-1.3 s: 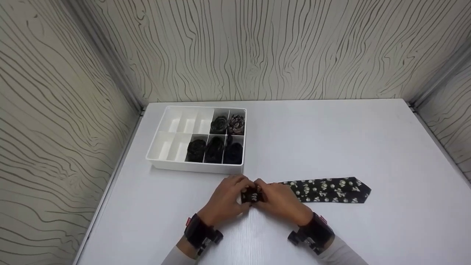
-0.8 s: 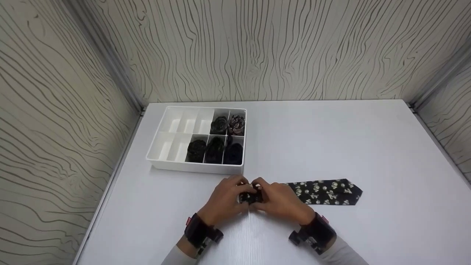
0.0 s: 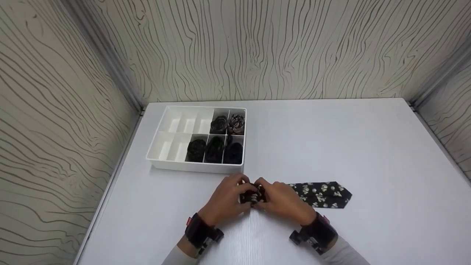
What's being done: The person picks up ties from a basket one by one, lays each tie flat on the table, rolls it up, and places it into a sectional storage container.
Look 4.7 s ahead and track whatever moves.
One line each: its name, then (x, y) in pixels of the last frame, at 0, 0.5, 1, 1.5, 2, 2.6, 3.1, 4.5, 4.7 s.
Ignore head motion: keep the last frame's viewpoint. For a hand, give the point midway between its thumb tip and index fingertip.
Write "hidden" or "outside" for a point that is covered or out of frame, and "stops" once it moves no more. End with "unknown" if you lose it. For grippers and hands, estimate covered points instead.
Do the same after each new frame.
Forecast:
black floral tie: (302, 194) (254, 197) (256, 196) (256, 197) (257, 197) (258, 198) stops

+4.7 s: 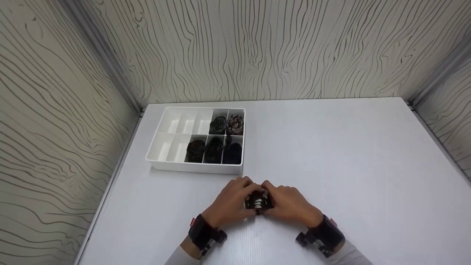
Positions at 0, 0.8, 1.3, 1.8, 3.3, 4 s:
black floral tie: (258, 200) (259, 200) (254, 192) (236, 171) (201, 117) (203, 119)
left hand: (267, 207) (261, 193) (261, 187) (244, 171) (207, 119) (210, 123)
right hand: (266, 207) (271, 206) (263, 194) (261, 172) (250, 158) (250, 158)

